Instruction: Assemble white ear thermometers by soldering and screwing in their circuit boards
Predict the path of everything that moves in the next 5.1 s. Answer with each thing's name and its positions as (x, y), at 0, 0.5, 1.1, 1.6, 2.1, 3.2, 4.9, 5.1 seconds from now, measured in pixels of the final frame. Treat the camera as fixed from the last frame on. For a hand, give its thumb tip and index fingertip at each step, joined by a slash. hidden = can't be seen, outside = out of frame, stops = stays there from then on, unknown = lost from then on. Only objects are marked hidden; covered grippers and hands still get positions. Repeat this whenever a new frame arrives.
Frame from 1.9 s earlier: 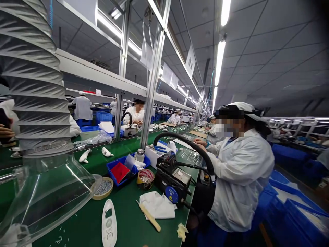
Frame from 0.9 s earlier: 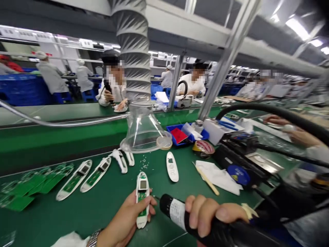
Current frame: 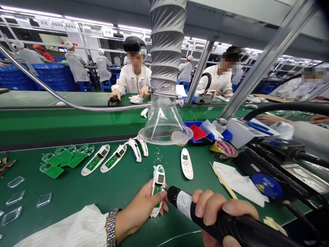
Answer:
white thermometer body with green circuit board: (158, 190) (158, 190) (159, 191) (149, 180) (149, 183) (149, 185) (153, 188) (155, 189)
black electric screwdriver: (224, 223) (219, 222) (226, 227) (227, 216) (226, 223) (233, 236) hidden (220, 228)
left hand: (170, 189)/(166, 189) (170, 188)/(166, 190) (168, 189)/(164, 189) (159, 179)/(156, 176) (163, 183)/(158, 180) (166, 190)/(158, 181) (165, 189)/(160, 184) (167, 194)/(162, 189)
right hand: (234, 243)/(231, 214) (230, 244)/(226, 218) (235, 238)/(231, 213) (208, 205)/(213, 195) (244, 234)/(236, 211) outside/(246, 223) unknown

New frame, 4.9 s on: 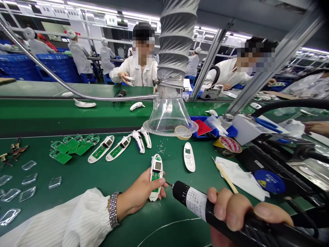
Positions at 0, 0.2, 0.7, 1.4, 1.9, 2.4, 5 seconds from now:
white thermometer body with green circuit board: (156, 177) (158, 179) (158, 179) (159, 179) (159, 179) (159, 179) (161, 184)
black electric screwdriver: hidden (224, 212) (219, 206) (219, 208) (217, 210) (215, 210) (240, 212)
left hand: (168, 179)/(163, 174) (170, 183)/(165, 179) (172, 181)/(165, 179) (172, 182)/(166, 180) (171, 181)/(166, 180) (170, 182)/(166, 180) (174, 188)/(167, 187)

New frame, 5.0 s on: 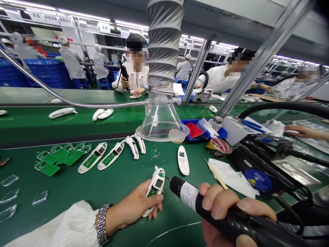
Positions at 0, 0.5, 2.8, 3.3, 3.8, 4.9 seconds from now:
white thermometer body with green circuit board: (155, 190) (156, 192) (148, 187) (155, 193) (155, 194) (147, 178)
black electric screwdriver: (226, 215) (220, 222) hidden (227, 221) (220, 219) (219, 244)
left hand: (168, 194)/(162, 193) (168, 196)/(163, 192) (164, 184)/(158, 186) (168, 197)/(160, 198) (168, 198)/(162, 195) (158, 181)/(153, 181)
right hand: (249, 241)/(246, 210) outside/(236, 226) unknown

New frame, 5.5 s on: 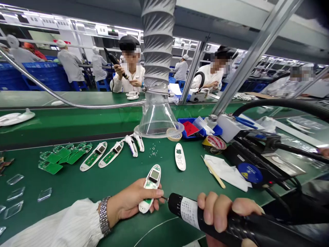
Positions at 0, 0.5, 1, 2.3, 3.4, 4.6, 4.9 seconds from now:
white thermometer body with green circuit board: (151, 187) (174, 154) (183, 143) (162, 176) stops
black electric screwdriver: (224, 224) (249, 212) (269, 202) (211, 181) stops
wooden-handled pick tool: (214, 174) (214, 174) (214, 174) (229, 164) (182, 197) stops
left hand: (165, 192)/(160, 188) (178, 165)/(178, 158) (189, 152)/(186, 147) (168, 183)/(169, 174) (173, 179)/(173, 179) stops

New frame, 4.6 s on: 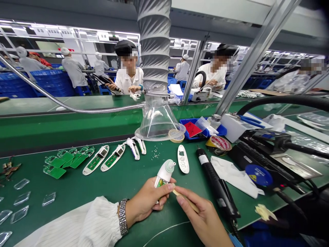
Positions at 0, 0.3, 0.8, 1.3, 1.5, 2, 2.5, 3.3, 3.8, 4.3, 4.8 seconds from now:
white thermometer body with green circuit board: (163, 178) (163, 179) (162, 178) (168, 182) (188, 187) (217, 176) (207, 169) (210, 170) stops
wooden-handled pick tool: (187, 201) (187, 201) (187, 201) (192, 203) (194, 205) (198, 207) stops
white thermometer front cover: (183, 159) (183, 159) (183, 159) (183, 159) (183, 159) (184, 157) (181, 151) stops
black soldering iron: (304, 149) (304, 149) (304, 149) (304, 149) (304, 149) (304, 149) (304, 149) (304, 149) (324, 157) outside (274, 183)
thin solder wire: (170, 227) (170, 227) (170, 227) (170, 227) (170, 227) (170, 227) (170, 227) (220, 231) (210, 201) hidden hidden
left hand: (176, 184)/(174, 182) (175, 184)/(173, 183) (173, 180)/(172, 179) (183, 186)/(182, 184) (196, 201)/(194, 183) (188, 173)/(190, 176) (200, 219)/(195, 211) (201, 218)/(204, 224) (199, 166)/(198, 166) (211, 163)/(208, 165) (204, 165)/(201, 168)
right hand: (177, 198)/(171, 185) (178, 198)/(171, 188) (181, 197)/(174, 188) (181, 204)/(173, 190) (192, 204)/(184, 196) (237, 182)/(229, 179) (230, 175)/(218, 170) (281, 184)/(276, 175) outside (328, 164)/outside (258, 163)/(256, 162)

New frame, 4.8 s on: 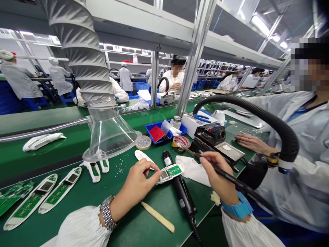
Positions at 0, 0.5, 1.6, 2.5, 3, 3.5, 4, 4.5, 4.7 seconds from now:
black soldering iron: (218, 169) (199, 190) (207, 183) (206, 182) (206, 181) (206, 167) (203, 165) stops
left hand: (160, 171)/(158, 174) (170, 176)/(167, 181) (160, 175)/(162, 177) (161, 177)/(162, 178) (161, 176)/(163, 177) (160, 171)/(160, 173) stops
right hand: (200, 158)/(200, 156) (183, 189)/(184, 186) (195, 175)/(193, 176) (191, 174)/(189, 175) (192, 174)/(189, 175) (199, 155)/(196, 166) (195, 154)/(191, 166) stops

